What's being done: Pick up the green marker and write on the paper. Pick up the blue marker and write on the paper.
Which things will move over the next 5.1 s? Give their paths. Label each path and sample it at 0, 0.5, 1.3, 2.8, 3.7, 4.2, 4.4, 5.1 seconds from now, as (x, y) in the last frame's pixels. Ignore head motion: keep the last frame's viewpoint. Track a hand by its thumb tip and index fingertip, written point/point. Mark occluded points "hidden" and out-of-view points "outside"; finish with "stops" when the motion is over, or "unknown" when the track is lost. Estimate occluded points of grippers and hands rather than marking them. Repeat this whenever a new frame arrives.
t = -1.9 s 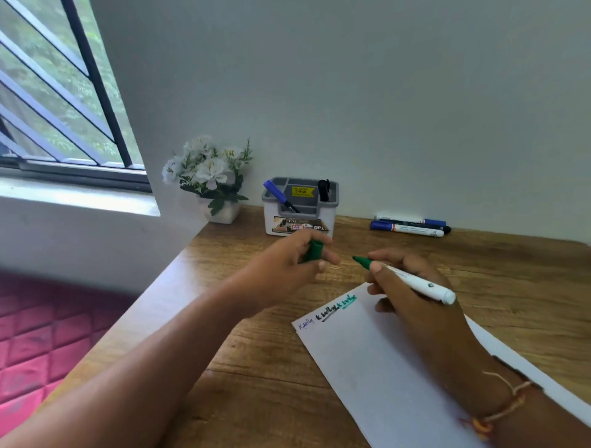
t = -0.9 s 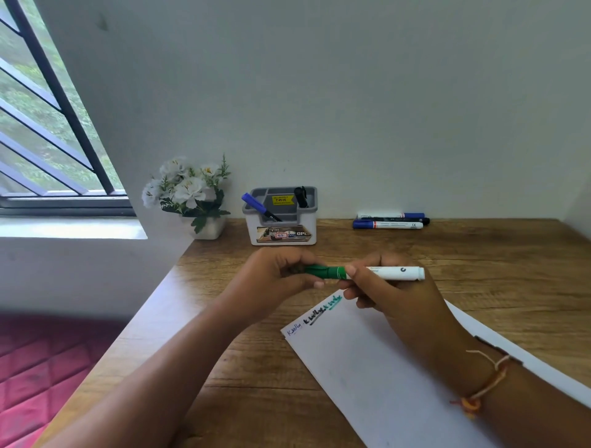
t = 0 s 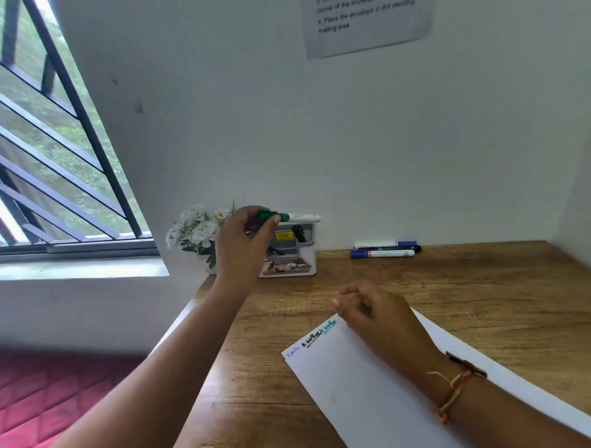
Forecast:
green marker with white barrel: (290, 218) (298, 224) (307, 233) stops
green marker cap: (268, 216) (291, 210) (307, 230) stops
blue marker with white barrel: (382, 254) (382, 254) (382, 254) (385, 288) (388, 292) (408, 283) (386, 300) (384, 302)
blue marker cap: (359, 254) (359, 254) (359, 254) (343, 292) (345, 293) (309, 280) (295, 289) (307, 314)
left hand: (276, 219)/(271, 214) (300, 210)/(294, 210) (361, 265)/(356, 252) (332, 294)/(345, 289) (329, 282)/(341, 296) (305, 277)/(312, 274) (304, 287)/(311, 287) (334, 336)/(338, 307)
right hand: (335, 295)/(338, 292) (328, 310)/(332, 311) (325, 318)/(331, 319) (355, 266)/(345, 283) (349, 281)/(335, 293) (365, 265)/(346, 281) (343, 300)/(344, 298) (339, 294)/(341, 308)

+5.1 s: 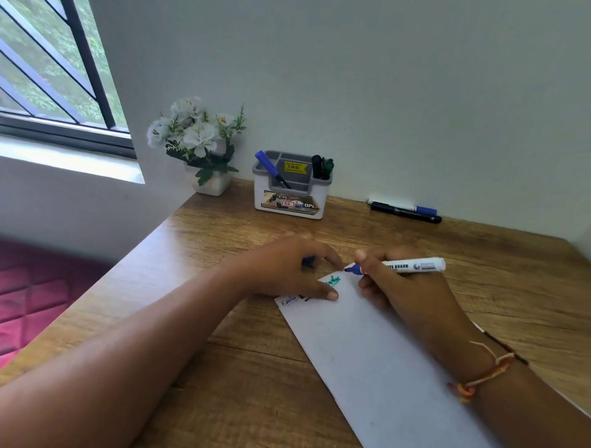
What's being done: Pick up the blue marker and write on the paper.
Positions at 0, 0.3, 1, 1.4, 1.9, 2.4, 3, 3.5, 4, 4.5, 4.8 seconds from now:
right hand: (361, 248)/(356, 264) (363, 270)/(357, 271) (362, 274)/(357, 276) (366, 270)/(362, 274) (366, 269)/(362, 272) (369, 268)/(365, 274) (369, 269)/(367, 275) (373, 269)/(370, 275) (375, 267)/(374, 277) (368, 271)/(367, 277) (377, 265)/(376, 270)

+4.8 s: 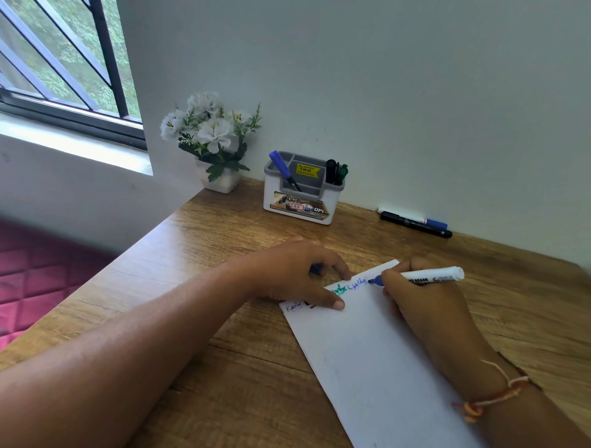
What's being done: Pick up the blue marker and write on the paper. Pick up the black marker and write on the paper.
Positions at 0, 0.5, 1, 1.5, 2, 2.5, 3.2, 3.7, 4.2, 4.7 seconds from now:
blue marker with white barrel: (416, 277) (427, 267) (405, 259) (381, 259) (392, 254) (365, 207) (305, 176) (297, 177) stops
blue marker cap: (316, 269) (312, 230) (330, 228) (346, 238) (353, 236) (331, 190) (295, 156) (286, 165) stops
black marker: (416, 224) (416, 224) (416, 224) (416, 224) (416, 224) (416, 224) (416, 224) (416, 224) (416, 224) (398, 234)
black marker cap: (391, 217) (391, 217) (391, 217) (391, 217) (391, 217) (391, 217) (391, 217) (391, 217) (391, 217) (375, 230)
left hand: (345, 302)/(354, 273) (320, 239)/(330, 221) (333, 208)/(343, 226) (346, 218)/(357, 237) (350, 227)/(363, 230) (329, 184)/(337, 180) (308, 149)/(301, 144) (383, 211)/(389, 195) (401, 232)/(405, 207) (385, 233)/(377, 226)
right hand: (387, 277)/(385, 281) (398, 249)/(399, 251) (399, 249)/(390, 242) (381, 258)/(375, 245) (397, 247)/(386, 240) (419, 229)/(397, 222) (390, 255)/(382, 260) (376, 268)/(372, 276) (371, 271)/(367, 271) (371, 271)/(367, 274)

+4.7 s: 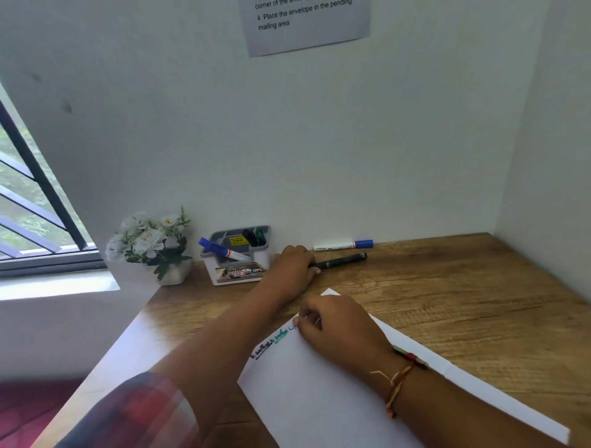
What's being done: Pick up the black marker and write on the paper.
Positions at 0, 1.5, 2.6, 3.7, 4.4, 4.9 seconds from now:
black marker: (336, 262) (335, 293) (342, 294) (338, 295) (342, 294) (345, 293)
black marker cap: (318, 266) (300, 295) hidden hidden hidden hidden
left hand: (319, 268)/(313, 264) (274, 288)/(294, 289) (300, 334)/(300, 310) (302, 332)/(305, 304) stops
right hand: (295, 310)/(298, 312) (302, 282)/(284, 295) (310, 302)/(308, 306) (311, 307)/(313, 312) (313, 307)/(316, 311) (314, 305)/(314, 306)

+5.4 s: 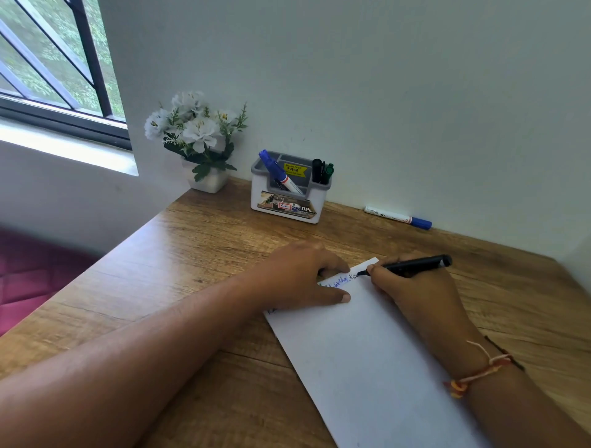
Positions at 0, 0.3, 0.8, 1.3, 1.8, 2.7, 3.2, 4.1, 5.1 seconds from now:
black marker: (405, 267) (405, 267) (407, 267) (408, 265) (413, 265) (420, 254) (389, 254) (364, 255) (362, 237)
black marker cap: hidden hidden hidden hidden hidden (297, 217) (320, 230) (330, 239) (333, 226)
left hand: (349, 291)/(354, 264) (349, 292)/(354, 264) (349, 291)/(354, 264) (349, 291)/(354, 264) (350, 292)/(355, 264) (315, 210)/(318, 213) (323, 201)/(332, 228) (325, 204)/(346, 235) (333, 219)/(333, 213)
right hand: (374, 267)/(373, 272) (373, 266)/(373, 271) (373, 266)/(373, 270) (376, 263)/(375, 272) (379, 265)/(379, 273) (405, 239)/(392, 231) (380, 248)/(372, 238) (373, 249)/(354, 244) (392, 244)/(387, 228)

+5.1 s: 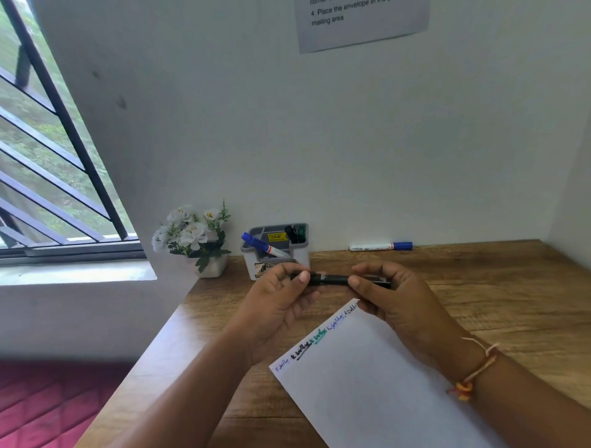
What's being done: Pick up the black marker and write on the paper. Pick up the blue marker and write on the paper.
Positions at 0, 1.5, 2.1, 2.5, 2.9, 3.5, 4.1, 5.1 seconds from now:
black marker: (340, 280) (298, 228) stops
black marker cap: (310, 279) (298, 224) stops
blue marker with white barrel: (380, 247) (380, 247) (369, 258) (334, 285) (368, 275) (374, 296) (375, 296) (445, 260)
blue marker cap: (403, 246) (403, 246) (391, 254) (370, 274) (340, 301) (343, 314) (335, 306) (287, 296)
left hand: (304, 275)/(307, 269) (366, 259)/(361, 244) (355, 262)/(354, 260) (338, 289)/(334, 286) (340, 311)/(329, 266) (334, 326)/(339, 289) (338, 316)/(342, 294) (300, 299)/(299, 290)
right hand: (355, 282)/(352, 268) (337, 311)/(342, 308) (344, 304)/(351, 304) (348, 289)/(356, 267) (340, 292)/(338, 297) (352, 280)/(340, 296) (356, 267)/(334, 292) (408, 240)/(399, 252)

